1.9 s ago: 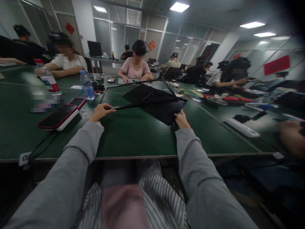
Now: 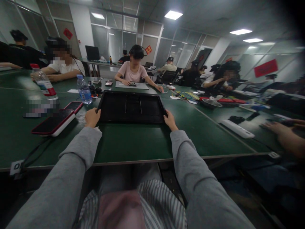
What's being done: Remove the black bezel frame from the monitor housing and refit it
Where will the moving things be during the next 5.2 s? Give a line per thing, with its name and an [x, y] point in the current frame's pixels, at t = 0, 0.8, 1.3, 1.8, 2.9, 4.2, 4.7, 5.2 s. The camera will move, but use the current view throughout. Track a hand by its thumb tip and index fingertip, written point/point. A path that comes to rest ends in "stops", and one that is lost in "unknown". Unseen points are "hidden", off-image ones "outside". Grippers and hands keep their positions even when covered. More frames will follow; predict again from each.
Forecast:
black rectangular bezel frame: [132, 107] [132, 110] [134, 110] [162, 105] [168, 90] [133, 111] stops
black plastic monitor housing: [132, 108] [132, 111] [134, 111] [162, 106] [190, 111] stops
left hand: [109, 111]/[107, 111] [108, 112]/[107, 110] [111, 111]/[110, 110] [103, 110]/[101, 107] [104, 109]/[102, 106] unknown
right hand: [173, 116]/[174, 110] [173, 117]/[175, 111] [173, 114]/[174, 110] [190, 116]/[195, 112] [189, 107]/[196, 99] [173, 118]/[172, 114] [174, 117]/[172, 114] [178, 115]/[178, 110]

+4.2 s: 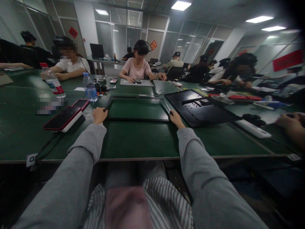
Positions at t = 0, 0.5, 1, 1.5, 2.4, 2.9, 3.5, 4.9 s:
black rectangular bezel frame: [138, 109] [138, 110] [139, 108] [143, 97] [145, 92] [145, 97] [143, 104] [148, 104]
black plastic monitor housing: [197, 107] [197, 107] [197, 107] [199, 108] [147, 104] [146, 103] [143, 105] [148, 105]
right hand: [179, 115]/[178, 111] [180, 114]/[178, 111] [184, 112]/[185, 108] [216, 122]/[231, 124] [189, 106]/[188, 106] [186, 109]/[188, 103] [184, 112]/[185, 108] [185, 111]/[187, 106]

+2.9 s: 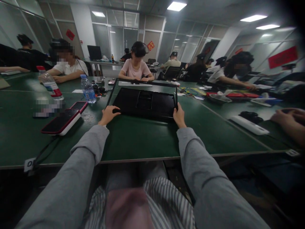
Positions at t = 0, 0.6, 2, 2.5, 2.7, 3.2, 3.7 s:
black rectangular bezel frame: [144, 97] [142, 105] [147, 105] [191, 104] [200, 106] [183, 89] [145, 92]
black plastic monitor housing: [145, 104] [142, 105] [147, 105] [191, 104] [200, 107] stops
left hand: [129, 113]/[129, 110] [130, 117]/[124, 117] [114, 107]/[112, 106] [113, 108]/[111, 106] [112, 108]/[111, 106] [111, 108]/[110, 105] [120, 105]/[112, 99]
right hand: [185, 109]/[187, 103] [183, 111]/[183, 107] [184, 110]/[186, 105] [209, 119]/[219, 118] [208, 114]/[210, 104] [198, 106]/[207, 97] [184, 105]/[192, 100]

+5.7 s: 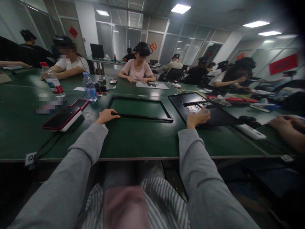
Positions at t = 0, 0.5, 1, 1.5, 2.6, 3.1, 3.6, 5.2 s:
black rectangular bezel frame: [140, 109] [143, 96] [139, 87] [144, 98] [143, 105] [142, 105] [142, 105] [173, 103]
black plastic monitor housing: [200, 109] [200, 109] [170, 106] [146, 103] [143, 106] [142, 106] [142, 106] [173, 104]
left hand: [131, 116]/[126, 115] [129, 110]/[124, 110] [127, 106]/[122, 106] [129, 111]/[126, 109] [132, 114]/[128, 113] [119, 108]/[119, 106] [120, 107]/[118, 106] unknown

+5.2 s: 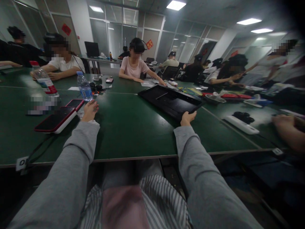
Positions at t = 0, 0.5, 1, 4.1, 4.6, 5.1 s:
black rectangular bezel frame: [170, 102] [196, 106] [192, 92] [144, 99] [138, 93] [141, 100]
black plastic monitor housing: [170, 102] [196, 107] [196, 107] [192, 106] [166, 104] [143, 103]
right hand: [197, 113]/[206, 110] [199, 112]/[203, 106] [201, 108]/[211, 98] [204, 114]/[217, 113] unknown

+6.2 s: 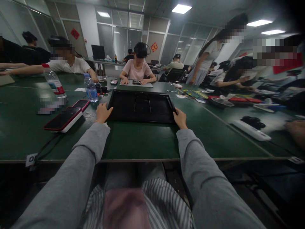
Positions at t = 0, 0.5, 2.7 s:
black rectangular bezel frame: [142, 106] [142, 106] [206, 98]
black plastic monitor housing: [142, 107] [142, 107] [205, 113]
left hand: [121, 108]/[119, 107] [121, 108]/[119, 110] [110, 107]/[111, 104]
right hand: [183, 113]/[184, 108] [184, 113]/[184, 108] [212, 114]/[227, 106]

